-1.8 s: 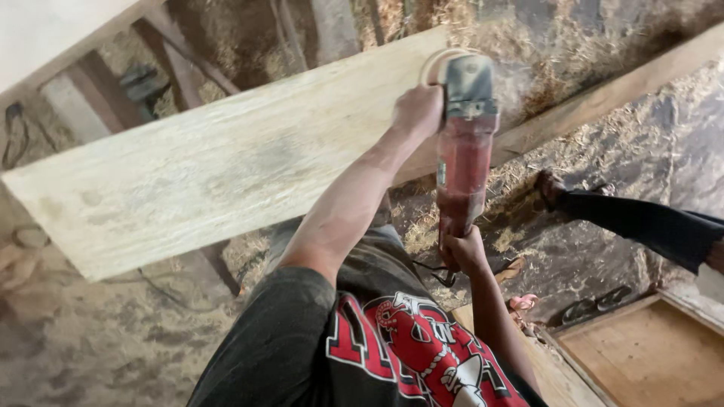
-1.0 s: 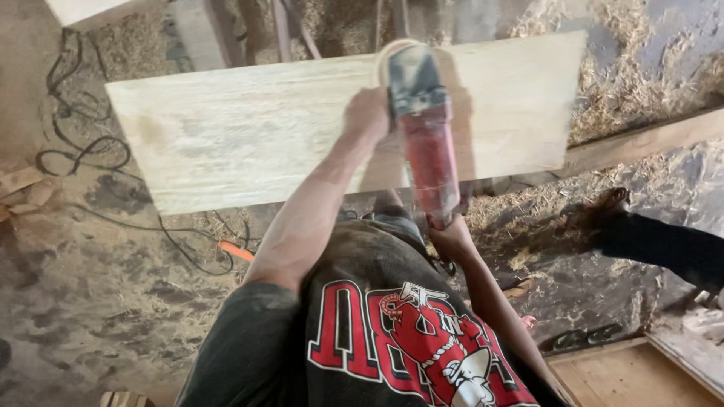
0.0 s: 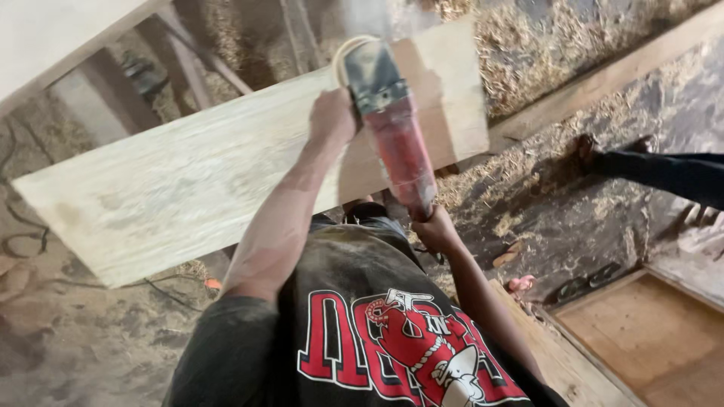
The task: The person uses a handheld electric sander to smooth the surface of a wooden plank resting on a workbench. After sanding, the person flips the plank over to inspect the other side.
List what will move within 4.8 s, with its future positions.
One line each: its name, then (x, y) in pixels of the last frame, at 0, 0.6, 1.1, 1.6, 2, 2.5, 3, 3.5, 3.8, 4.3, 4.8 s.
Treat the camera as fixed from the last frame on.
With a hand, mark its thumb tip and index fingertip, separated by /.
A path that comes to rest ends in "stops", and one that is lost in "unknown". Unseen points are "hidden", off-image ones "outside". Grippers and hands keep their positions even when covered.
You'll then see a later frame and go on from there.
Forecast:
red electric disc sander: (393, 130) (461, 124) (416, 130) (343, 133) (253, 158) (372, 142) (347, 150) (443, 134) (465, 131) (420, 136) (354, 143)
left hand: (359, 110)/(354, 104) (425, 83)/(423, 87) (375, 99)/(376, 100) (291, 120)/(293, 120) (223, 157)/(210, 161) (327, 121)/(326, 124) (318, 143)/(314, 142) (403, 106)/(404, 109) (425, 87)/(425, 90) (376, 108)/(378, 110) (304, 129)/(303, 133)
right hand: (413, 221)/(417, 225) (448, 222)/(452, 222) (422, 226)/(426, 226) (382, 220)/(388, 218) (337, 219)/(344, 210) (398, 229)/(404, 231) (395, 236)/(399, 232) (447, 228)/(451, 233) (461, 225)/(462, 223) (435, 230)/(436, 222) (397, 227)/(397, 216)

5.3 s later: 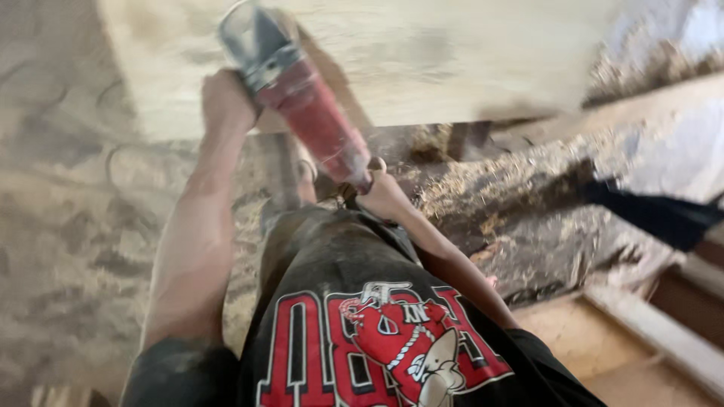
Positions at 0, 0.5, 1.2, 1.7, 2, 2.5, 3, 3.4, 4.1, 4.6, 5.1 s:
red electric disc sander: (300, 98) (414, 118) (500, 118) (485, 117) (471, 117) (389, 108) (412, 106) (463, 116) (486, 108) (404, 113) (409, 125)
left hand: (257, 93)/(249, 92) (386, 90)/(382, 98) (479, 68)/(474, 78) (457, 78)/(454, 83) (442, 83)/(439, 82) (364, 94)/(350, 93) (377, 99)/(368, 97) (440, 82)/(433, 93) (453, 62)/(452, 68) (375, 85)/(371, 84) (382, 99)/(380, 98)
right hand: (361, 196)/(367, 186) (418, 219)/(423, 216) (465, 212)/(467, 212) (458, 214)/(463, 216) (451, 207)/(457, 216) (411, 207)/(421, 207) (441, 205)/(447, 200) (465, 211)/(468, 209) (462, 204)/(467, 207) (418, 212)/(422, 207) (427, 219)/(431, 214)

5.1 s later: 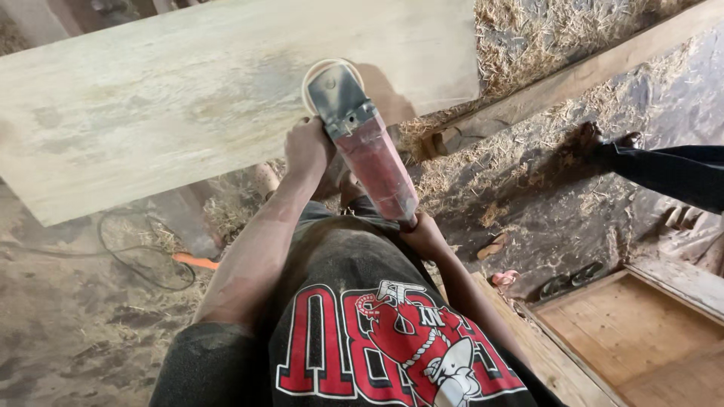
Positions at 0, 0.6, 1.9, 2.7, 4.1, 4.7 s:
red electric disc sander: (362, 147) (422, 143) (356, 153) (297, 183) (412, 156) (416, 142)
left hand: (325, 130)/(325, 129) (385, 110)/(385, 120) (304, 133)/(309, 139) (265, 178)/(259, 177) (374, 126)/(375, 130) (379, 114)/(379, 120)
right hand: (402, 233)/(406, 227) (426, 236)/(429, 240) (384, 231)/(393, 225) (366, 245)/(370, 230) (417, 245)/(421, 251) (417, 240)/(418, 243)

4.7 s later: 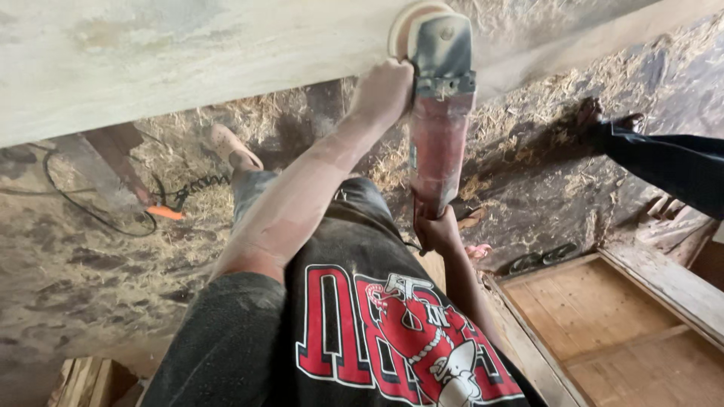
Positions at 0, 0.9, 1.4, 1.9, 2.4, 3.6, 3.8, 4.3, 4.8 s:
red electric disc sander: (439, 118) (390, 121) (441, 112) (448, 117) (425, 118) (319, 133) (355, 132) (410, 127) (449, 126)
left hand: (405, 79)/(403, 86) (352, 95)/(355, 102) (413, 67)/(412, 79) (424, 72)/(421, 78) (385, 76)/(387, 80) (290, 119)/(280, 119) (312, 119)/(312, 124) (379, 103)/(378, 101) (422, 83)/(421, 85)
right hand: (419, 222)/(421, 225) (401, 222)/(403, 225) (419, 214)/(424, 223) (418, 219)/(421, 220) (407, 220)/(408, 223) (372, 218)/(376, 200) (392, 231)/(392, 223) (413, 229)/(416, 229) (426, 223)/(431, 227)

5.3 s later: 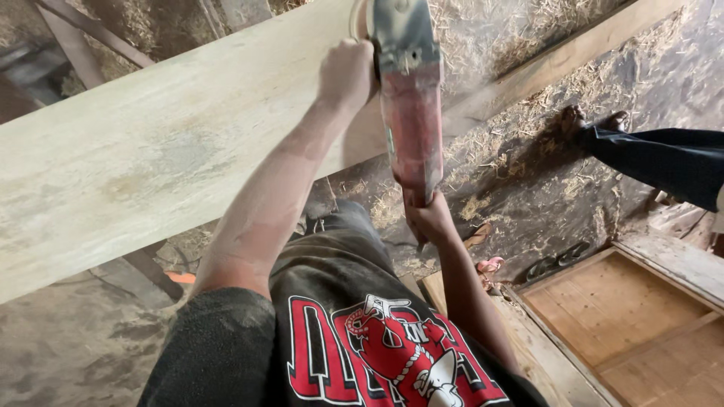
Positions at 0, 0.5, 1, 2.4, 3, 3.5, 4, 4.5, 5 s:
red electric disc sander: (409, 95) (403, 71) (404, 130) (412, 167) (400, 184) (395, 184) (389, 186) (385, 189) (382, 171)
left hand: (369, 58)/(366, 59) (364, 24)/(359, 24) (364, 98)/(366, 97) (377, 139)/(377, 137) (374, 162)/(379, 158) (378, 161)/(377, 156) (375, 164)/(372, 159) (369, 166)/(367, 162) (357, 150)/(359, 146)
right hand: (410, 209)/(412, 211) (406, 191)/(408, 191) (399, 222)/(406, 241) (404, 260)/(407, 267) (393, 284)/(397, 284) (387, 283)/(390, 279) (386, 285)/(388, 282) (381, 287)/(382, 283) (380, 271)/(385, 267)

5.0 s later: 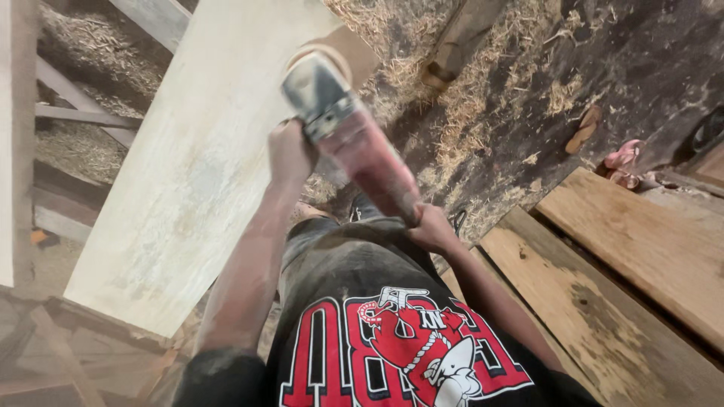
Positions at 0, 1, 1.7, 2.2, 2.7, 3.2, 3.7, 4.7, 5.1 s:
red electric disc sander: (352, 139) (342, 38) (281, 124) (238, 140) (237, 202) (324, 105) (267, 145) (248, 182) (259, 151)
left hand: (311, 136)/(311, 132) (280, 29)/(281, 31) (228, 139)/(233, 138) (201, 167)/(205, 161) (211, 224)/(207, 224) (270, 112)/(279, 120) (220, 160)/(226, 157) (207, 198)/(209, 198) (208, 166)/(222, 166)
right hand: (406, 230)/(411, 224) (413, 152)/(420, 154) (384, 179)/(392, 167) (348, 188)/(351, 181) (344, 213)/(345, 197) (404, 183)/(405, 181) (364, 201)/(361, 193) (351, 216)/(355, 203) (358, 207)/(360, 204)

